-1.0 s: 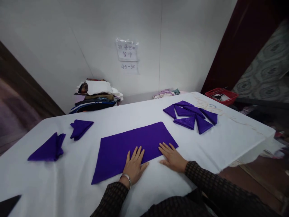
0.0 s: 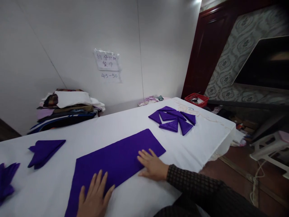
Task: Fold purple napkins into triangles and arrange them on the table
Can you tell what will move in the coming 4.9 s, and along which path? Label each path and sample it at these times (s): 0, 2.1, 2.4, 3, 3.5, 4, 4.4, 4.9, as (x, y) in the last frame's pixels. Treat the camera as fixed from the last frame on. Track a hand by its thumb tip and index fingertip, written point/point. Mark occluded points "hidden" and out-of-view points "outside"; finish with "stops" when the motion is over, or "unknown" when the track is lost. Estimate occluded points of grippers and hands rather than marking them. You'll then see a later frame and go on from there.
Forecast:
left hand: (112, 189)/(109, 174) (100, 187)/(102, 174) (104, 187)/(105, 173) (105, 185)/(103, 172) (107, 185)/(104, 172) (116, 170)/(114, 160) (103, 183)/(103, 171) unknown
right hand: (139, 178)/(137, 158) (136, 180)/(135, 159) (129, 188)/(126, 168) (150, 169)/(149, 153) (152, 170)/(149, 155) (126, 181)/(126, 161) (139, 173)/(138, 157) (154, 166)/(153, 152)

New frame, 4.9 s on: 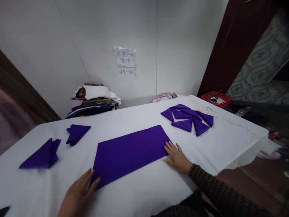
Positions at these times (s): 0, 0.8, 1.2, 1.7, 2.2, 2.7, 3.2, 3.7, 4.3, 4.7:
purple cloth napkin: (132, 151) (132, 151) (132, 151) (132, 151) (132, 151) (133, 159) (145, 165) (155, 156) stops
right hand: (164, 160)/(163, 147) (138, 186)/(134, 168) (132, 158)/(132, 147) (161, 142)/(161, 135) (139, 183)/(131, 171) (124, 194)/(116, 177) (159, 166)/(156, 167) (169, 151)/(167, 150) (172, 146)/(174, 148) (172, 145)/(174, 147)

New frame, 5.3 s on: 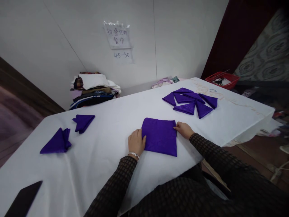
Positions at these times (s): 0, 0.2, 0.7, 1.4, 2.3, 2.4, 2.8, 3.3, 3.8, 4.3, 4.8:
purple cloth napkin: (159, 136) (158, 136) (158, 136) (158, 136) (156, 133) (155, 130) (154, 130) stops
left hand: (145, 136)/(143, 130) (155, 143)/(153, 133) (156, 144)/(152, 134) (154, 130)/(149, 124) (160, 149)/(163, 149) (151, 144)/(154, 145) (148, 141)/(147, 135) (153, 144)/(149, 135) stops
right hand: (174, 127)/(177, 129) (172, 127)/(172, 127) (157, 133)/(155, 125) (160, 134)/(159, 124) (171, 123)/(171, 121) (171, 125)/(172, 125) (165, 132)/(165, 128) (136, 138)/(132, 131) (133, 124)/(132, 118) (157, 135)/(155, 126) (167, 145)/(163, 135)

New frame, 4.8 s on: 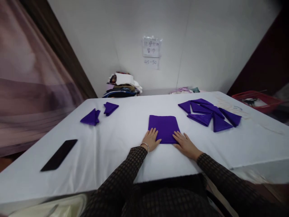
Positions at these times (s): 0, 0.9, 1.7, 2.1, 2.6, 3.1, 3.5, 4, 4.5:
left hand: (161, 139)/(158, 131) (148, 143)/(149, 140) (149, 137)/(152, 133) (152, 142)/(152, 136) (158, 148)/(153, 136) stops
right hand: (173, 145)/(171, 135) (177, 148)/(173, 140) (174, 155)/(171, 145) (176, 155)/(172, 145) (147, 136)/(144, 129) (148, 122)/(147, 117) (148, 131)/(145, 125) (151, 130)/(150, 124) (177, 135)/(176, 129)

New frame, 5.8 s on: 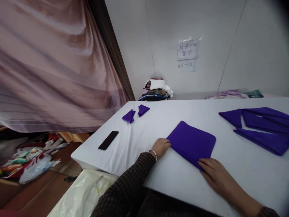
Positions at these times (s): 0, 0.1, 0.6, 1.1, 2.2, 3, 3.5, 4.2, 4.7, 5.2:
purple cloth napkin: (192, 142) (192, 142) (190, 140) (189, 142) (187, 148) (187, 148) (185, 146) (185, 145) (185, 142) (182, 139)
left hand: (170, 146)/(172, 145) (171, 149)/(174, 145) (186, 160)/(190, 157) (185, 158)/(190, 157) (173, 143)/(168, 134) (174, 143)/(169, 135) (165, 135)/(162, 130) (177, 126)/(177, 124) (188, 165)/(190, 152) (184, 149)/(187, 150)
right hand: (203, 171)/(196, 163) (203, 169)/(195, 163) (205, 168)/(196, 163) (209, 164)/(199, 158) (167, 140)/(167, 132) (192, 123)/(192, 120) (212, 149)/(212, 147) (205, 164)/(211, 168) (197, 153)/(200, 156) (194, 143)/(191, 129)

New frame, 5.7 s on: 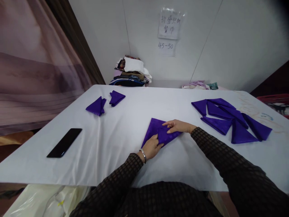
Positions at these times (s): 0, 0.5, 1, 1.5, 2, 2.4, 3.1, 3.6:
purple cloth napkin: (162, 132) (161, 132) (157, 132) (156, 133) (155, 133) (155, 133) (161, 128) (161, 128)
left hand: (163, 144)/(167, 142) (159, 138)/(159, 135) (148, 150)/(144, 136) (143, 149)/(142, 140) (143, 148)/(143, 141) (142, 148)/(142, 141) (160, 135)/(156, 125) (161, 135)/(156, 125)
right hand: (168, 133)/(162, 126) (163, 128)/(160, 123) (159, 124)/(156, 121) (156, 124)/(155, 122) (156, 123)/(155, 122) (155, 123)/(155, 121) (154, 127)/(152, 121) (174, 121)/(175, 115)

